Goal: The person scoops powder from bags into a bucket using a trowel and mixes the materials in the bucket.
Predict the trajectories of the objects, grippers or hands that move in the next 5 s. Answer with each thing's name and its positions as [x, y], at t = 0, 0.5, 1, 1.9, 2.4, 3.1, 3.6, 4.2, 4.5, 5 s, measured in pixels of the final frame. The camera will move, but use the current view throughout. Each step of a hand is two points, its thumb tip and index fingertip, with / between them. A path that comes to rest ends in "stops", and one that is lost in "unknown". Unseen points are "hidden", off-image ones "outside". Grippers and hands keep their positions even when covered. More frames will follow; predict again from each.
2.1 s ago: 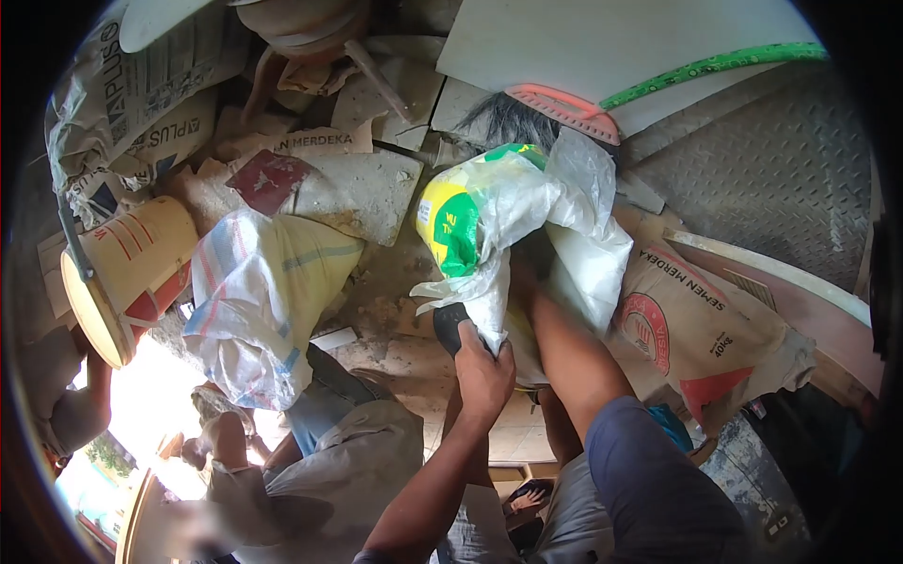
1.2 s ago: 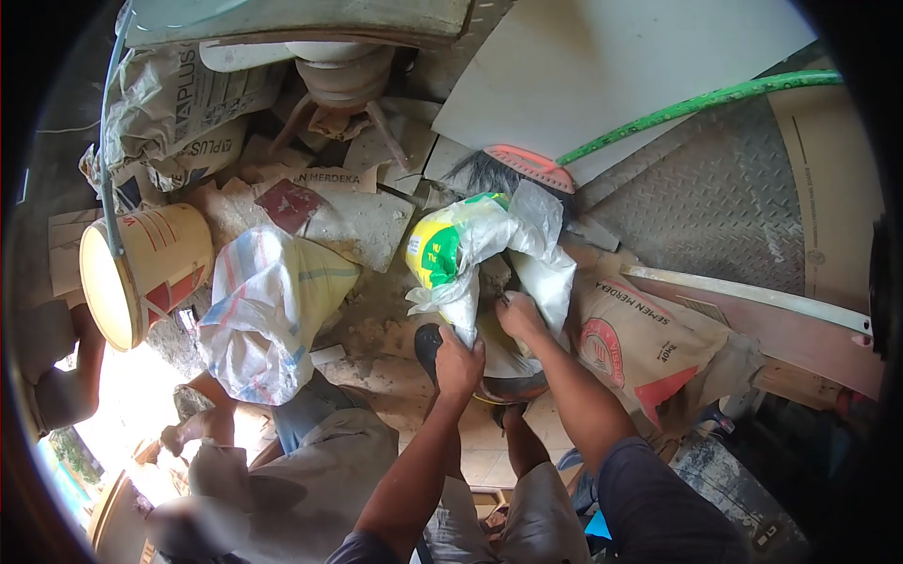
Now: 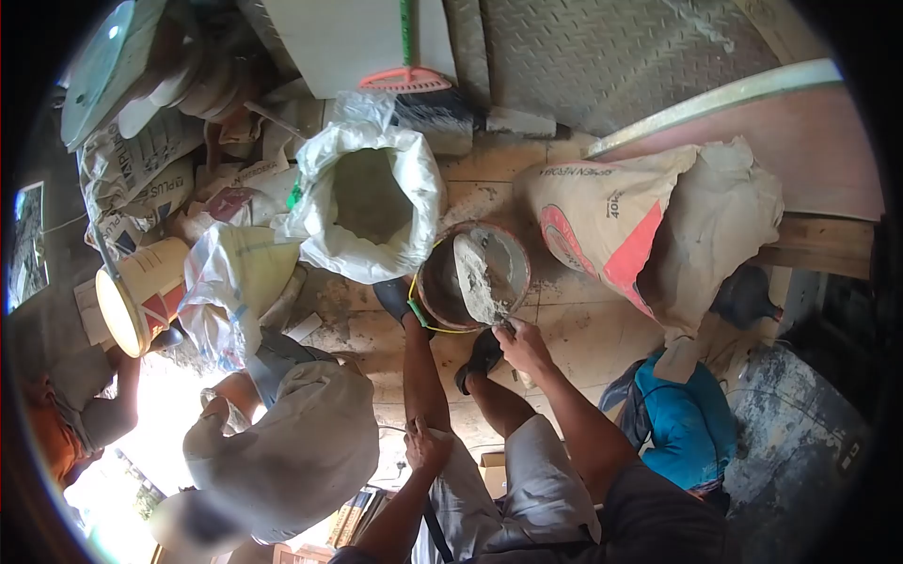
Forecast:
metal trowel with wooden handle: [484, 296] [476, 299] [480, 298] [486, 297] [477, 303] [501, 281] [507, 281] [481, 237] hidden hidden
white, yellow and green plastic sack: [364, 200] [364, 200] [364, 200] [364, 200] [364, 200] [364, 200] [364, 200] [364, 200] [364, 183] [362, 182]
left hand: [449, 438]/[417, 418] [449, 437]/[418, 417] [448, 437]/[417, 417] [443, 437]/[413, 418] [445, 438]/[413, 418] [442, 436]/[411, 417] [437, 436]/[407, 416] [356, 291]/[323, 300] [346, 243]/[330, 247] [345, 248]/[335, 246]
right hand: [495, 327]/[502, 327] [471, 321]/[470, 326] [478, 321]/[474, 325] [488, 312]/[497, 309] [477, 325]/[479, 330] [502, 312]/[512, 307] [508, 315]/[520, 313] [485, 289]/[506, 284] [391, 205]/[405, 203] [408, 208]/[412, 206]

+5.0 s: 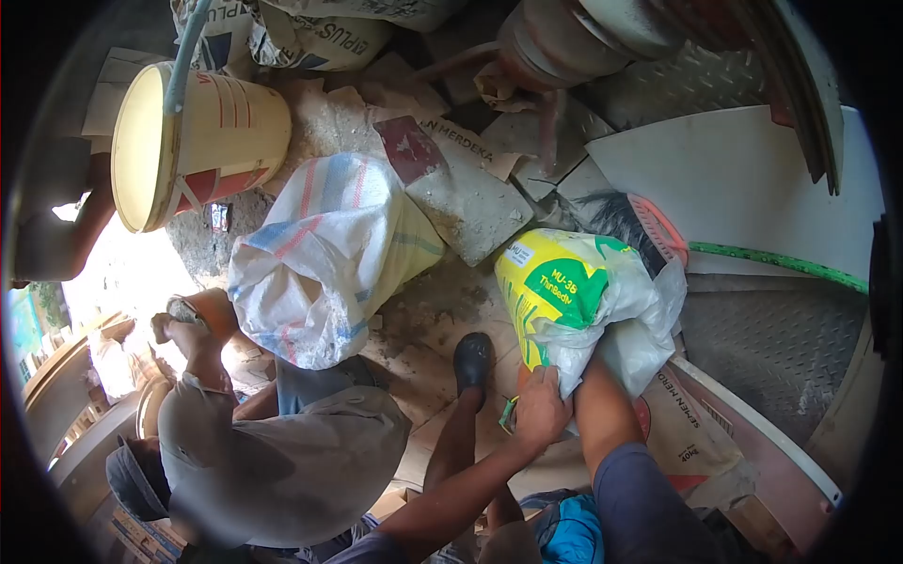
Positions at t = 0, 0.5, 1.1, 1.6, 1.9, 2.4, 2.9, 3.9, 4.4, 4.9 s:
metal trowel with wooden handle: hidden hidden [600, 371] [624, 408] [624, 454] [576, 445] [558, 426] [572, 427] [560, 422] [580, 418]
left hand: [566, 393]/[554, 378] [563, 396]/[551, 378] [569, 390]/[554, 376] [562, 418]/[531, 405] [477, 504]/[452, 492] [452, 546]/[433, 523] stops
right hand: [557, 314]/[559, 313] [553, 317]/[553, 314] [595, 365]/[593, 376] [622, 443]/[615, 442] [622, 486]/[615, 482] [569, 472]/[566, 472] [559, 442]/[564, 437] [574, 448]/[580, 444] [574, 441]/[579, 434] [581, 441]/[589, 434]

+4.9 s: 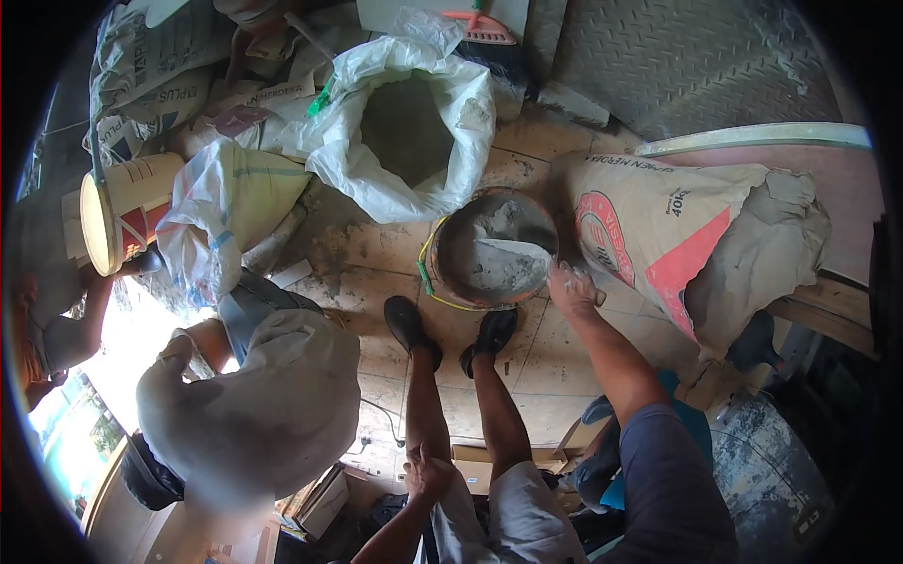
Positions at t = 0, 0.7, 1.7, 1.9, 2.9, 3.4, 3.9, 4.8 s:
metal trowel with wooden handle: [529, 252] [422, 135] [405, 119] [423, 146] [515, 266] [521, 285] [518, 292] [619, 268]
left hand: [450, 470]/[419, 444] [358, 179]/[330, 202] [363, 167]/[347, 179] [345, 205]/[333, 219] [420, 440]/[387, 393] [414, 441]/[383, 395] unknown
right hand: [551, 281]/[555, 267] [433, 184]/[448, 182] [411, 145]/[418, 157] [450, 196]/[456, 206] [506, 287]/[503, 294] [503, 306]/[511, 302] [486, 320]/[492, 323] [673, 280]/[667, 287]

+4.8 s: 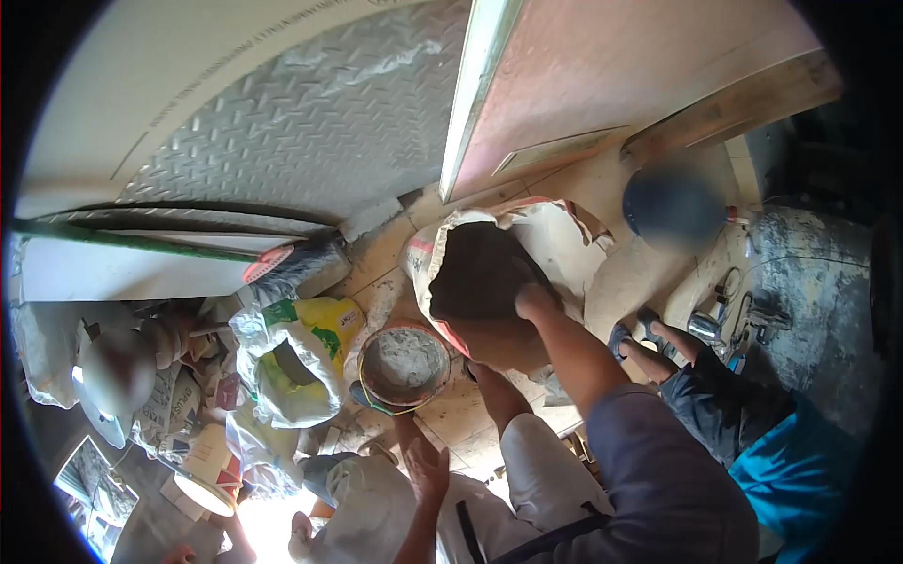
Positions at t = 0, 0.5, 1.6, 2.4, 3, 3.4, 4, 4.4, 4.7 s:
metal trowel with wooden handle: [469, 330] [495, 292] [495, 271] [492, 278] [488, 285] [513, 313] [455, 408] [413, 375] [410, 376]
left hand: [449, 452]/[416, 440] [460, 452]/[429, 442] [464, 454]/[437, 448] [461, 466]/[437, 462] [448, 490]/[423, 485] [442, 511]/[419, 506] [457, 518]/[430, 510] [468, 519]/[440, 508] [471, 520]/[444, 508]
right hand: [519, 298]/[522, 302] [509, 315]/[516, 317] [503, 298]/[505, 299] [445, 313]/[453, 308] [507, 309]/[515, 305] [535, 350]/[540, 357] [476, 442]/[479, 443] [429, 392]/[433, 396] [419, 392]/[427, 398]

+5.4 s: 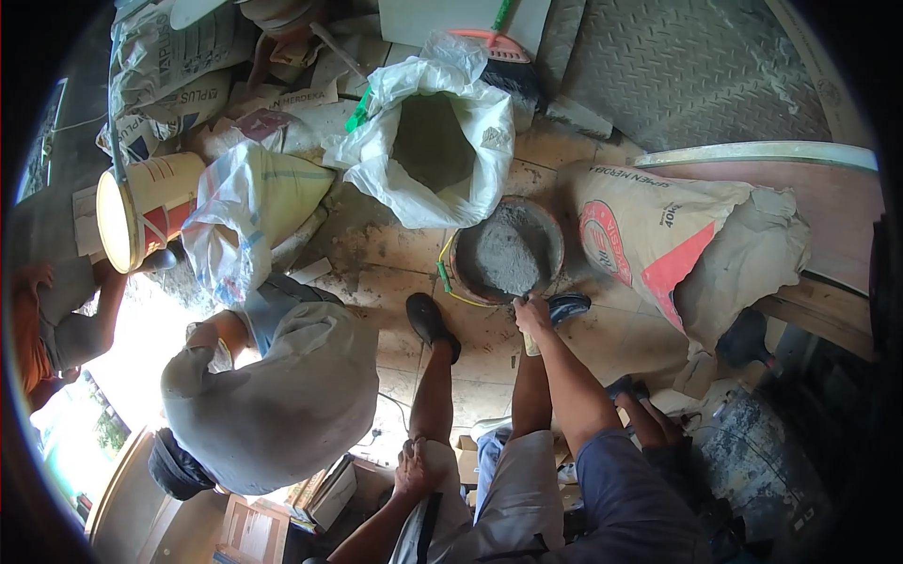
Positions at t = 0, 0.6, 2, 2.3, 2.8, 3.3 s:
metal trowel with wooden handle: [518, 282] [533, 251] [538, 265] [525, 256] [522, 265] [533, 243]
left hand: [446, 469]/[419, 438] [453, 473]/[427, 446] [459, 470]/[433, 443] [460, 470]/[434, 444] [462, 465]/[437, 443] [468, 468]/[442, 443]
right hand: [516, 299]/[521, 301] [541, 287]/[551, 280] [533, 307]/[544, 297] [532, 287]/[541, 276] [536, 307]/[540, 282] [562, 275]/[557, 258]

